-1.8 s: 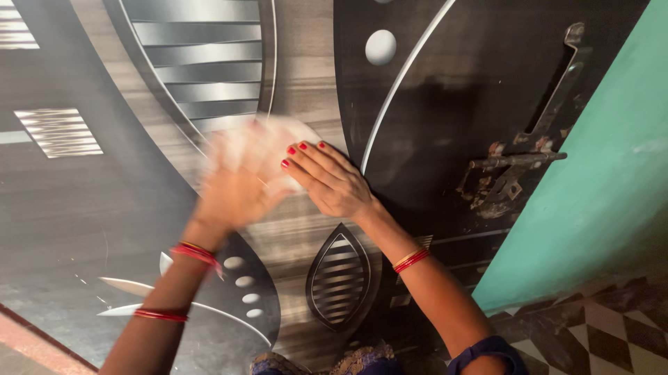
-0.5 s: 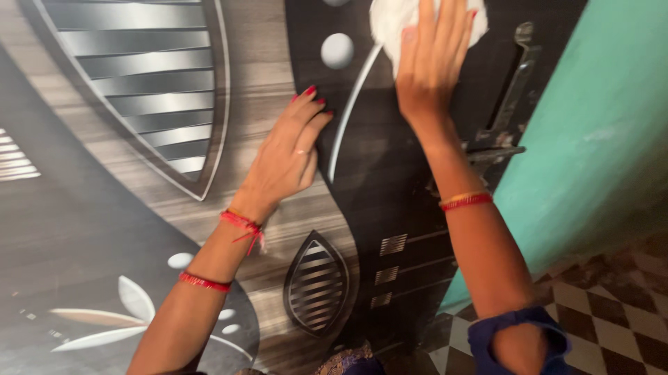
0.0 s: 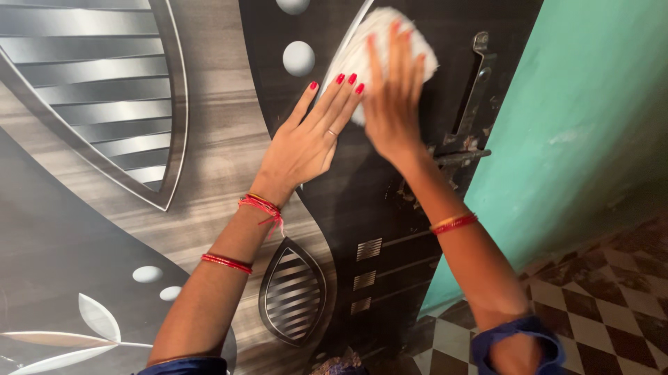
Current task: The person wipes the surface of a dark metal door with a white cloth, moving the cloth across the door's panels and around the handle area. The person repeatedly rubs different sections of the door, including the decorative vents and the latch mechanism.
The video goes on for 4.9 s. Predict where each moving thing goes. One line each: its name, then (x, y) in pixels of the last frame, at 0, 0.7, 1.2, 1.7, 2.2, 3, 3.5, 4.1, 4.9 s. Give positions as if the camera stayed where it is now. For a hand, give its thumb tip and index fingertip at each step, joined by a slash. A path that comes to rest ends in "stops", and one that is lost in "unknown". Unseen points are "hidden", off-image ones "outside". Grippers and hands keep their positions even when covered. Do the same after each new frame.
white cloth: (384, 60) (306, 23) (449, 73) (362, 23) (402, 90) outside (443, 65) (453, 57) (515, 8)
left hand: (333, 136)/(356, 91) (343, 93)/(334, 35) (380, 113)/(400, 60) (373, 116)/(401, 61) (376, 108)/(402, 56) (366, 97)/(383, 45) (383, 113)/(401, 59) (397, 123)/(426, 87) (379, 116)/(426, 85)
right hand: (363, 96)/(367, 53) (288, 72)/(274, 21) (430, 88)/(473, 54) (349, 64)/(359, 16) (377, 107)/(389, 70) (287, 38)/outside (418, 90)/(435, 41) (439, 88)/(464, 42) (517, 24)/outside

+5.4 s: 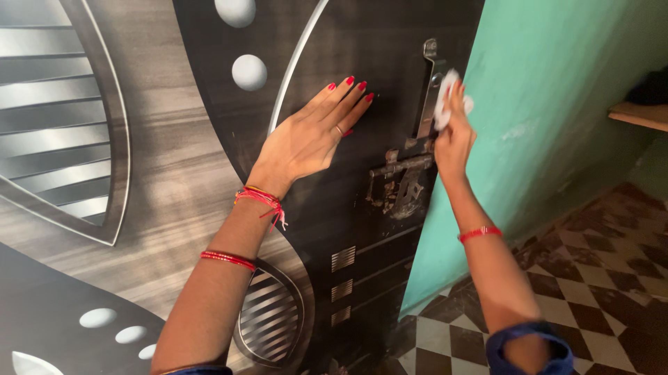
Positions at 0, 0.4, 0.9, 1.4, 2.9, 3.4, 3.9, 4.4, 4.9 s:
white cloth: (451, 101) (429, 11) (404, 86) (423, 83) (385, 28) (410, 83) (281, 11) (289, 51) (301, 152)
left hand: (340, 126)/(368, 92) (342, 129)/(368, 94) (340, 137)/(356, 118) (339, 136)/(354, 118) (391, 79)/(388, 15) (383, 129)/(400, 102) (321, 66)/(318, 9) (324, 123)/(328, 63) (302, 193)/(324, 153)
right hand: (451, 116)/(451, 85) (429, 20)/(420, 10) (383, 102)/(413, 72) (398, 75)/(437, 73) (402, 98)/(417, 67) (391, 107)/(399, 86) (385, 104)/(387, 84) (379, 108)/(378, 85) (369, 109)/(365, 91)

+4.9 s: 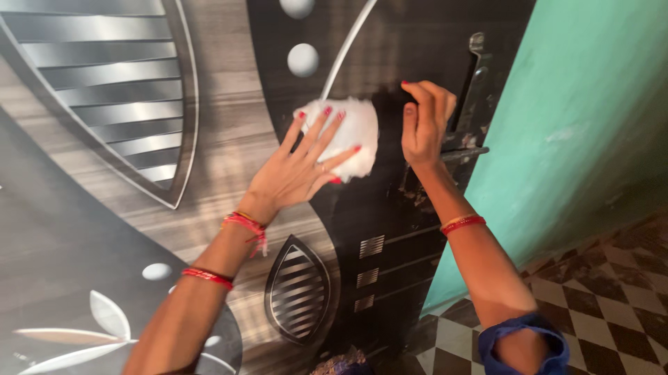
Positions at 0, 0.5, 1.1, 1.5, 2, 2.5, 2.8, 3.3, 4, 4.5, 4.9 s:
white cloth: (338, 139) (354, 69) (363, 123) (303, 103) (264, 76) (341, 181) (327, 185) (207, 110) (358, 179) (222, 74) (215, 86)
left hand: (335, 177)/(360, 141) (298, 157)/(307, 122) (299, 163)/(313, 131) (297, 159)/(299, 134) (287, 161)/(286, 139) (281, 180)/(282, 159) (279, 179)/(279, 159) (254, 185)/(250, 169) (242, 213)/(238, 195) (236, 215)/(231, 202) (237, 219)/(233, 207)
right hand: (407, 102)/(405, 84) (317, 88)/(316, 46) (378, 107)/(400, 73) (286, 116)/(270, 87) (251, 120)/(224, 98) (318, 199)/(307, 180) (306, 209)/(295, 197) (191, 151)/(151, 137) (321, 193)/(315, 172) (184, 121)/(168, 94) unknown

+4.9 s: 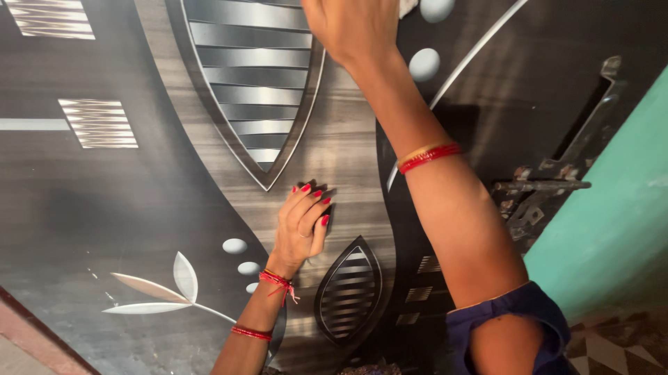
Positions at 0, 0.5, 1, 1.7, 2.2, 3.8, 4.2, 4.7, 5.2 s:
white cloth: (346, 84) (335, 98) (395, 140) (272, 144) (139, 90) outside (178, 184) (329, 65) outside
left hand: (324, 214)/(326, 203) (320, 213)/(321, 203) (324, 212)/(323, 200) (292, 183)/(280, 163) (186, 98)/(127, 55) outside (212, 177)/(177, 135) (362, 103)/(375, 44) (281, 59)/outside

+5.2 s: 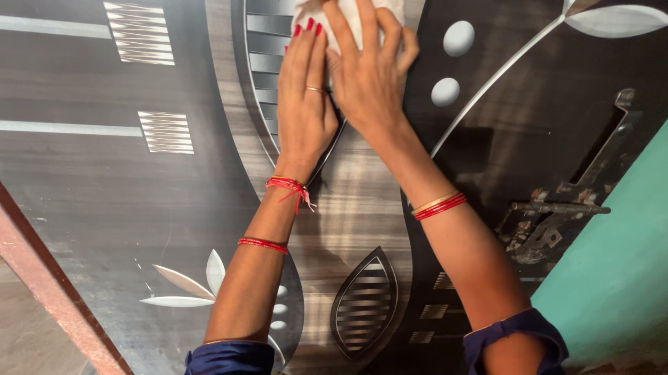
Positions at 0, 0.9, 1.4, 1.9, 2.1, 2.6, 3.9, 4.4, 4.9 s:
white cloth: (348, 26) (417, 32) outside (112, 2) (154, 60) (280, 130) (432, 165) (367, 64) hidden
left hand: (321, 79)/(321, 32) (315, 120)/(306, 81) (250, 110)/(240, 72) (230, 126)/(207, 98) (211, 150)/(186, 129) (222, 167)/(203, 145) (374, 163)/(395, 135) (365, 164)/(376, 138) (360, 164)/(372, 135)
right hand: (332, 55)/(335, 9) (343, 54)/(355, 18) (234, 11)/(242, 1) (143, 32)/(97, 5) (150, 112)/(100, 93) (265, 165)/(238, 143) (415, 165)/(418, 135) (351, 89)/(338, 53) unknown

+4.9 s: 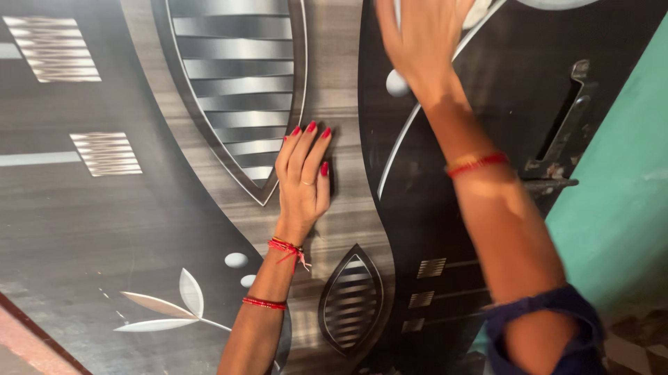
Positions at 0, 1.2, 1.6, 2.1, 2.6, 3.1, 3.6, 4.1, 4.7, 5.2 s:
white cloth: hidden (443, 44) (331, 145) (336, 150) (155, 170) (303, 200) (326, 148) (271, 72) (375, 128) (363, 100)
left hand: (322, 167)/(328, 136) (325, 165)/(329, 134) (335, 176)/(340, 149) (357, 170)/(353, 128) (191, 160)/(132, 157) (312, 218)/(310, 182) (337, 166)/(326, 125) (311, 104)/(291, 44) (395, 160)/(424, 125) (389, 140)/(405, 91)

